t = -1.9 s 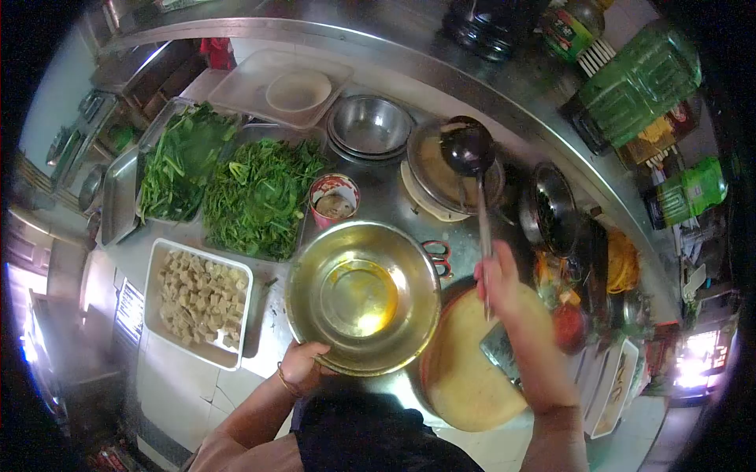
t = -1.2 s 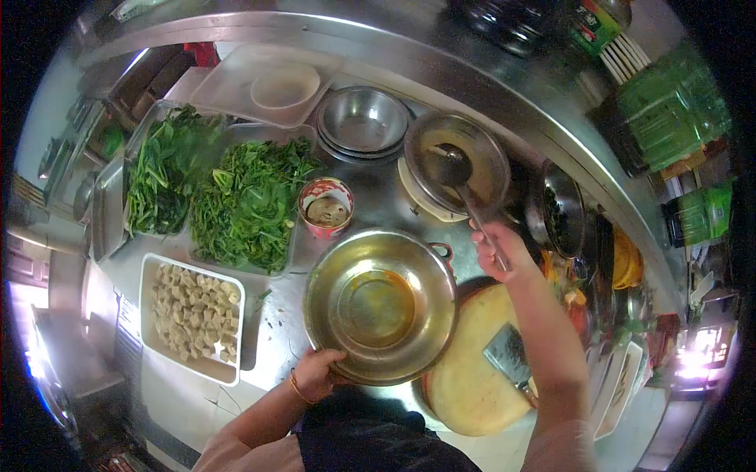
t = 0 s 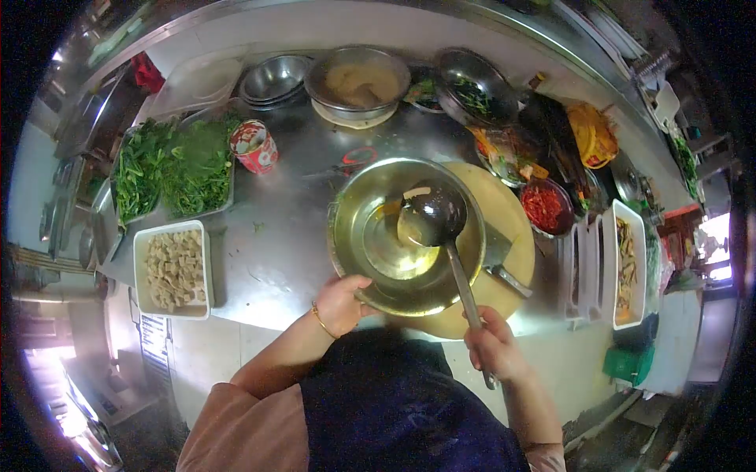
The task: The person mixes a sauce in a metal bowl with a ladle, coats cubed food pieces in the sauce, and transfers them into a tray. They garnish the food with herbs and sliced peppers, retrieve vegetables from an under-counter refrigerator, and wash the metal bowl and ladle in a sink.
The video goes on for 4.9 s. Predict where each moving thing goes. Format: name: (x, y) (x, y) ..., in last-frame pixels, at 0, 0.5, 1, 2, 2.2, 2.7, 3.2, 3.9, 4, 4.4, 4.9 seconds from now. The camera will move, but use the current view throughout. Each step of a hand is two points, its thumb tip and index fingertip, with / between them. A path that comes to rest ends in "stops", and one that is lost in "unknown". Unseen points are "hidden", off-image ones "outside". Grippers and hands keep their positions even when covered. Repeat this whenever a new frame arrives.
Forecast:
large metal mixing bowl: (405, 237) (432, 251) (428, 243) stops
long-handled metal ladle: (455, 262) (492, 278) (470, 278) (431, 250) (457, 253) (467, 263) stops
left hand: (367, 279)/(378, 264) (399, 259)/(379, 230) (456, 215)/(451, 206) (548, 183)/(539, 178) (355, 240)/(357, 218) (358, 303)/(332, 284) (372, 288)/(346, 268) (372, 284)/(366, 272) (357, 288)/(353, 281) (338, 290)/(341, 289) (337, 287)/(337, 286)
right hand: (474, 332)/(467, 316) (508, 364)/(514, 344) (518, 372)/(523, 348) (505, 307)/(507, 292) (543, 278)/(544, 264) (640, 278)/(642, 273) (630, 281)/(628, 279) (567, 146)/(567, 144) (539, 151)/(537, 146) (550, 201)/(554, 198) (545, 202)/(551, 193)

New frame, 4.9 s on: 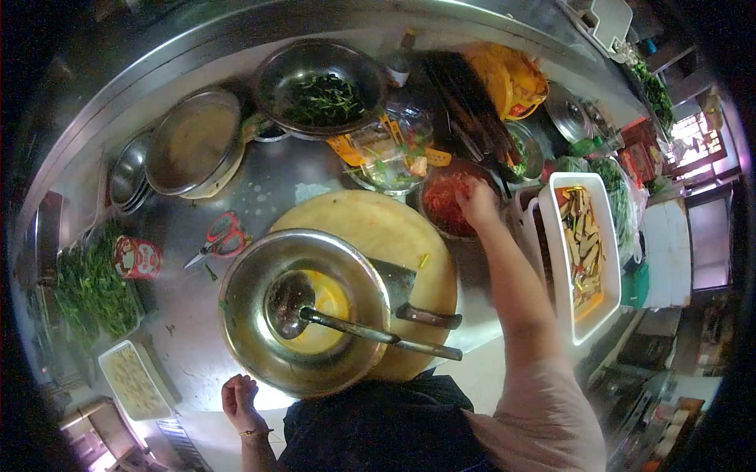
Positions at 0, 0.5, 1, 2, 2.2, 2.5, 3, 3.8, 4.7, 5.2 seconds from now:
large metal mixing bowl: (305, 312) (305, 312) (305, 312) (305, 312) (305, 312) (305, 312) (305, 312) (252, 304) (144, 312) (137, 305)
long-handled metal ladle: (348, 327) (348, 327) (348, 327) (348, 327) (348, 327) (348, 327) (348, 327) (312, 298) (192, 173) (194, 166)
handful of sliced red peppers: (465, 189) (516, 165) (604, 240) (590, 243) stops
left hand: (236, 383)/(239, 378) (241, 381)/(244, 377) (252, 388)/(246, 387) (255, 386)/(253, 380) (251, 388)/(250, 381) (251, 399)/(250, 394) (256, 391)/(265, 383) (269, 372)/(272, 355) (165, 367)/(158, 344) (153, 360)/(146, 338)
right hand: (457, 196)/(464, 180) (512, 171)/(511, 164) (614, 233)/(612, 227) (582, 295)/(590, 280) (485, 306)/(482, 296) (467, 281)/(465, 280) (617, 319)/(622, 306) (378, 372)/(364, 351) (189, 230)/(194, 216) (188, 201)/(195, 195)

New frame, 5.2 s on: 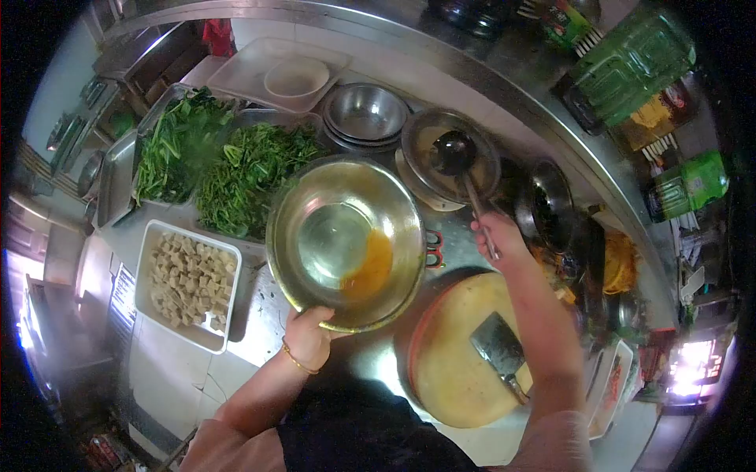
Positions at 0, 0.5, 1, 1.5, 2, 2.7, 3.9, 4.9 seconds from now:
large metal mixing bowl: (346, 244) (402, 242) (426, 289) (423, 337) (385, 356) (408, 353) (469, 351) (390, 366)
long-handled metal ladle: (469, 186) (506, 238) (490, 296) (435, 345) (428, 361) (442, 360) (496, 349) (440, 358)
small green bottle with bright green label: (688, 186) (688, 186) (688, 186) (688, 186) (546, 332) (574, 327) (615, 342) (699, 191)
clear oil bottle with black flip cap: (653, 116) (653, 116) (653, 116) (653, 116) (653, 116) (653, 116) (653, 116) (653, 94)
left hand: (329, 311)/(324, 281) (387, 306)/(388, 276) (416, 361)/(376, 321) (390, 419)/(413, 378) (373, 436)/(384, 402) (396, 427)/(405, 395) (440, 425)/(452, 396) (344, 462)/(374, 416)
right hand: (480, 219)/(475, 215) (521, 323)/(519, 304) (508, 384)/(513, 356) (702, 258)/(723, 256) (579, 338)/(579, 327) (595, 342)/(596, 339) (635, 353)/(635, 351) (658, 94)/(673, 93)

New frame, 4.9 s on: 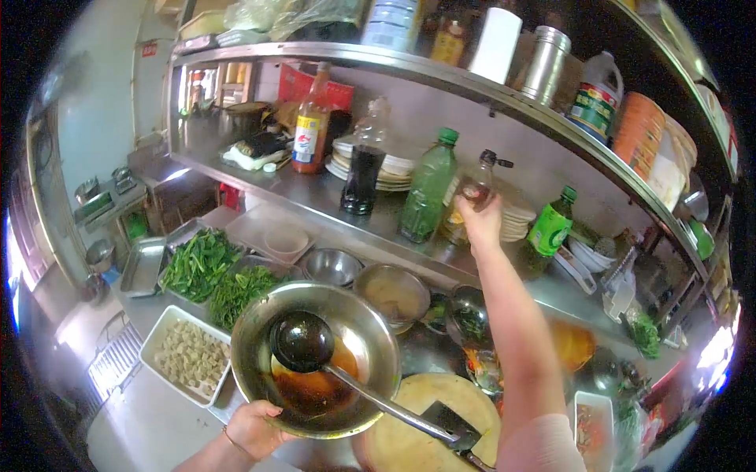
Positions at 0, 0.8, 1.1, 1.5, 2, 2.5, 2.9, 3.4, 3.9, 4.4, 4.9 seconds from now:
large metal mixing bowl: (315, 359) (338, 383) (345, 385) (345, 373) (293, 349) (280, 370) (291, 393) (309, 399) (332, 408) (371, 422) (331, 401)
long-handled metal ladle: (358, 387) (374, 404) (380, 407) (386, 397) (329, 380) (312, 388) (322, 410) (341, 417) (366, 430) (404, 443) (381, 430)
clear oil bottle with black flip cap: (469, 198) (499, 336) (514, 327) (512, 226) (492, 200) (493, 208) stops
large ribbed green plastic bottle: (428, 186) (428, 186) (428, 186) (428, 186) (428, 186) (348, 324) (386, 348) (423, 360) (460, 375) (489, 399) (485, 292)
left hand: (279, 407)/(305, 393) (303, 421)/(325, 413) (309, 424)/(332, 416) (304, 416)/(329, 409) (265, 398)/(290, 384) (271, 417)/(271, 393) (281, 430)/(292, 413) (295, 438)/(307, 422) (314, 448)/(330, 432) (345, 462)/(360, 446) (291, 448)/(316, 435)
right hand: (458, 198)/(483, 187) (506, 364)/(504, 334) (519, 358)/(516, 322) (497, 236)/(504, 216) (452, 209)/(501, 186) (364, 314)/(344, 300) (395, 344)/(396, 343) (445, 359)/(445, 360) (483, 371)/(484, 372) (510, 395)/(512, 397) (475, 320)/(483, 285)

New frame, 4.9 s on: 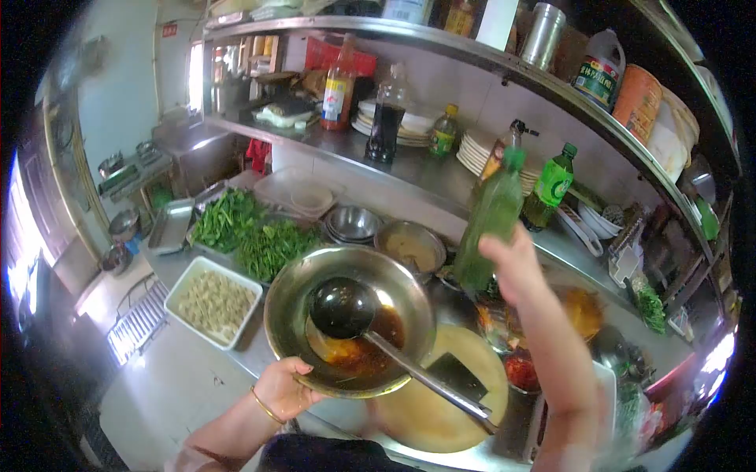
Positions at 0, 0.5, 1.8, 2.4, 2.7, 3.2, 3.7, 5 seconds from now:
large metal mixing bowl: (350, 321) (234, 268) (218, 260) (216, 250) (216, 260) (174, 356) outside hidden
long-handled metal ladle: (393, 353) (260, 298) (237, 275) (239, 268) (242, 280) (203, 357) outside hidden
large ribbed green plastic bottle: (490, 222) (476, 145) (476, 145) (476, 145) (476, 145) hidden hidden hidden
clear bottle of dark sauce: (386, 116) (386, 116) (312, 232) (339, 212) (409, 113) hidden hidden hidden
left hand: (307, 367)/(332, 357) (198, 304)/(219, 299) (204, 291)/(216, 284) (197, 281)/(216, 277) (191, 300)/(210, 295) (190, 408)/(196, 399) outside unknown
right hand: (480, 241)/(488, 215) (422, 148)/(461, 125) (310, 234)/(299, 223) (312, 210)/(332, 191) (388, 102)/(406, 104) (251, 332)/(231, 290) outside unknown

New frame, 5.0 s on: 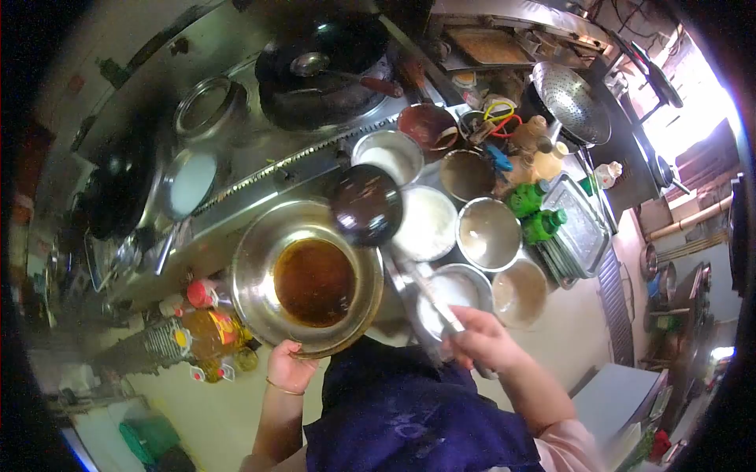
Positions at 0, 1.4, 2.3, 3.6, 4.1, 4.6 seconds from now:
large metal mixing bowl: (307, 278) (303, 213) (283, 198) (280, 200) (291, 198) (278, 196)
long-handled metal ladle: (398, 256) (356, 201) (296, 236) (375, 188) (334, 210) (284, 251)
left hand: (294, 343)/(304, 326) (267, 253)/(284, 251) (247, 243)/(266, 239) (245, 243)/(264, 239) (255, 239)/(274, 237) (236, 247)/(256, 240)
right hand: (458, 339)/(437, 307) (355, 270)/(366, 257) (315, 303)/(321, 277) (372, 232)/(382, 225) (331, 271)/(345, 254) (305, 327)/(314, 302)

